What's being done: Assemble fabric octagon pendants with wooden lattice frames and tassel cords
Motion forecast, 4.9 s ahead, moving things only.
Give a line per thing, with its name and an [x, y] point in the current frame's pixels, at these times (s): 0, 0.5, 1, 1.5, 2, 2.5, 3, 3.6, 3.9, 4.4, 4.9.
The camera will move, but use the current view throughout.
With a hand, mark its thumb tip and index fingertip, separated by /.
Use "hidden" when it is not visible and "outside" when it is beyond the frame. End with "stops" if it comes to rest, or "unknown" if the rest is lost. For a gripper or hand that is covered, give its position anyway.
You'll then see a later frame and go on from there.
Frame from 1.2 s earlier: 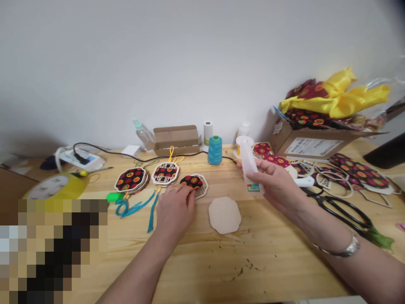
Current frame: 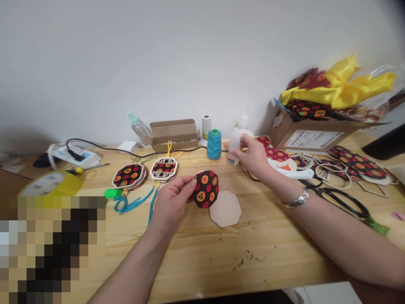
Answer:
black patterned fabric octagon: [205, 188] [214, 190] [230, 196] [233, 193] [228, 194] stops
left hand: [200, 181]/[199, 180] [207, 189]/[210, 187] [213, 201]/[218, 190] [204, 186]/[205, 184] [219, 196]/[216, 202] [216, 195]/[214, 199] [215, 191]/[216, 193] [215, 192]/[212, 193] [216, 194]/[213, 198] stops
right hand: [231, 151]/[232, 146] [236, 163]/[241, 152] [231, 185]/[237, 192] [238, 181]/[237, 184] [234, 183]/[233, 186] [234, 184]/[237, 188] [234, 184]/[237, 188] [234, 188]/[238, 195] stops

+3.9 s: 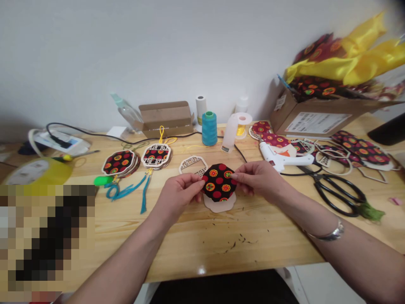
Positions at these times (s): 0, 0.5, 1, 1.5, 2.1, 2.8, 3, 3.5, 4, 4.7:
black patterned fabric octagon: [219, 182] [218, 182] [218, 182] [218, 182] [218, 182] [220, 178] [218, 206] [209, 189] [210, 183] [218, 184]
left hand: [208, 180]/[206, 185] [208, 182]/[206, 188] [207, 181]/[206, 188] [206, 181]/[205, 188] [206, 181]/[207, 183] [205, 179]/[205, 177] [214, 188]/[212, 181] [205, 178]/[201, 177] [202, 175]/[197, 172] [208, 181]/[202, 187]
right hand: [227, 174]/[234, 182] [227, 175]/[233, 182] [230, 174]/[235, 182] [229, 169]/[234, 183] [228, 176]/[232, 182] [229, 173]/[234, 180] [226, 190]/[230, 197] [226, 186]/[222, 187] [227, 183]/[226, 192] [230, 179]/[236, 183]

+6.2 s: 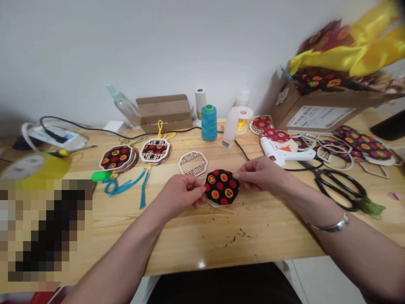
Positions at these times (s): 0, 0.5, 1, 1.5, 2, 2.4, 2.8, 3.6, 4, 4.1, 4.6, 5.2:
black patterned fabric octagon: [221, 187] [221, 188] [219, 189] [219, 189] [219, 190] [219, 189] [225, 195] [275, 139] [323, 127] [313, 136] stops
left hand: [206, 188]/[206, 195] [208, 193]/[205, 198] [205, 194]/[202, 199] [204, 195]/[201, 200] [204, 195]/[201, 200] [204, 194]/[201, 199] [210, 188]/[204, 198] [200, 171]/[202, 172] [200, 172]/[203, 174] [200, 172]/[202, 173] [200, 172]/[203, 173] [202, 175]/[205, 175]
right hand: [232, 175]/[240, 182] [231, 177]/[239, 183] [230, 180]/[237, 186] [229, 181]/[237, 186] [230, 180]/[238, 186] [230, 180]/[238, 186] [232, 183]/[238, 187] [285, 138]/[288, 152] [341, 122]/[338, 134] [320, 124]/[315, 127] [295, 120]/[293, 126] [288, 124]/[287, 128]

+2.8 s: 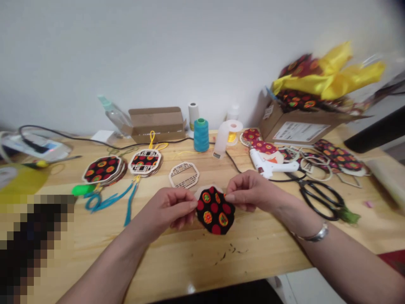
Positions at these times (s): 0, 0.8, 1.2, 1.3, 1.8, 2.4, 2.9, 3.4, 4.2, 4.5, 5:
black patterned fabric octagon: [215, 210] [259, 158] [305, 143] [297, 150] [318, 164] stops
red patterned fabric piece: [265, 148] [265, 148] [265, 148] [265, 148] [265, 148] [264, 141] [243, 136] [235, 147] stops
wooden lattice frame: [289, 154] hidden hidden hidden hidden hidden hidden [287, 149] hidden hidden [302, 157]
left hand: [201, 202]/[195, 213] [191, 185]/[194, 185] [191, 187]/[194, 187] [191, 186]/[194, 186] [191, 186]/[194, 186] [193, 189]/[197, 189] [203, 206]/[206, 205] [202, 206]/[206, 202] [199, 201]/[204, 198] [198, 200]/[204, 196] [184, 184]/[202, 180]
right hand: [223, 197]/[229, 201] [271, 153]/[274, 166] [319, 138]/[318, 148] [302, 139]/[298, 141] [281, 135]/[280, 140] [274, 138]/[274, 142] [294, 133]/[288, 133] [293, 159]/[287, 162] unknown

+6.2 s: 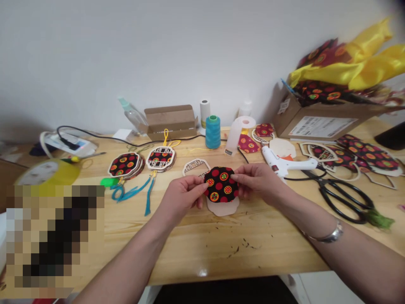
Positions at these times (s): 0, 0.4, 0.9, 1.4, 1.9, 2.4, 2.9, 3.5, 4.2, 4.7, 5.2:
black patterned fabric octagon: [221, 184] [222, 189] [224, 198] [223, 199] stops
left hand: [211, 184]/[207, 189] [209, 187]/[207, 194] [211, 199]/[206, 204] [210, 200]/[207, 204] [210, 200]/[206, 204] [209, 200]/[206, 204] [209, 201]/[205, 205] [209, 201]/[205, 206] [220, 202]/[218, 194] [210, 192]/[216, 187] [217, 203]/[220, 199]
right hand: [228, 177]/[231, 181] [230, 181]/[235, 182] [231, 188]/[240, 191] [231, 190]/[239, 192] [231, 190]/[239, 193] [233, 190]/[239, 193] [234, 189]/[239, 193] [231, 190]/[238, 193] [231, 183]/[238, 190] [234, 185]/[229, 184] [234, 200]/[233, 196]

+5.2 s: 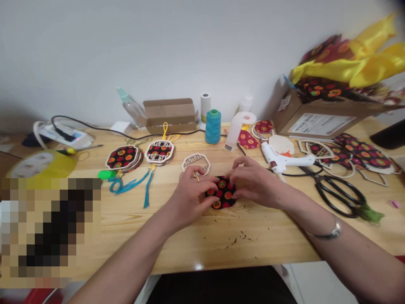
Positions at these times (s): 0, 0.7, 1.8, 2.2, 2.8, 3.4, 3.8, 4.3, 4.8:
left hand: [216, 196]/[218, 193] [214, 195]/[215, 192] [210, 192]/[216, 191] [216, 192]/[223, 184] [226, 210]/[220, 173] [225, 208]/[222, 169] [225, 208]/[222, 169] [225, 207]/[222, 169] [211, 184]/[212, 171]
right hand: [233, 194]/[232, 190] [232, 195]/[232, 190] [233, 196]/[232, 191] [234, 182]/[230, 182] [230, 186]/[234, 182] [232, 184]/[233, 186] [232, 183]/[234, 183] [233, 181]/[233, 182] [231, 185]/[224, 181]

